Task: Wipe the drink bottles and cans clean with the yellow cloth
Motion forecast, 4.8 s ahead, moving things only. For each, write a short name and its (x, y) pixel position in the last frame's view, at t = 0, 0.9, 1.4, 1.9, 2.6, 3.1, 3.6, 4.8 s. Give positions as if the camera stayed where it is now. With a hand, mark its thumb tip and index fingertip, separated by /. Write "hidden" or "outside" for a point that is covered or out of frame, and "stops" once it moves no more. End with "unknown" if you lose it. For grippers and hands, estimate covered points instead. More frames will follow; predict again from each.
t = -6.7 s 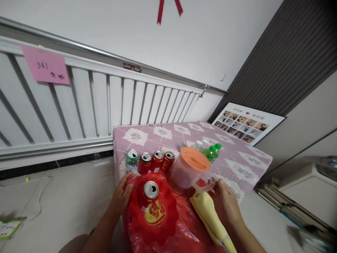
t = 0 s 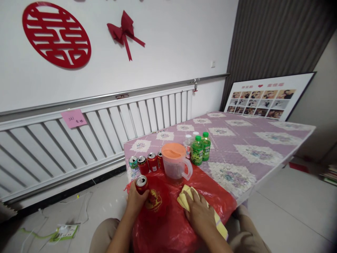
yellow cloth: (200, 209) (201, 210) (197, 206) (171, 195) (172, 195) (172, 196) (171, 192) (164, 198)
right hand: (191, 209)/(184, 192) (195, 214)/(184, 193) (198, 208)/(188, 194) (175, 199)/(162, 190) (160, 196)/(158, 196) (159, 198)/(157, 197) (158, 194)/(156, 194) (165, 184)/(163, 178)

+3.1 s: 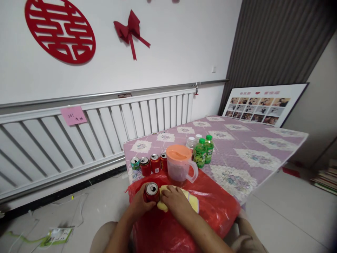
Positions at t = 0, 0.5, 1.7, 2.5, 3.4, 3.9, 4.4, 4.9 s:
yellow cloth: (177, 199) (176, 195) (170, 202) (168, 202) (171, 206) stops
left hand: (152, 203)/(153, 184) (151, 204)/(154, 184) (154, 196)/(149, 184) (151, 199)/(150, 183) (153, 199)/(150, 179) (154, 196)/(150, 183) (150, 198)/(153, 183) (153, 197)/(149, 178)
right hand: (164, 201)/(162, 200) (163, 197)/(161, 197) (170, 186)/(167, 181) (162, 184)/(163, 182) (168, 191)/(165, 185) (162, 186)/(163, 184) unknown

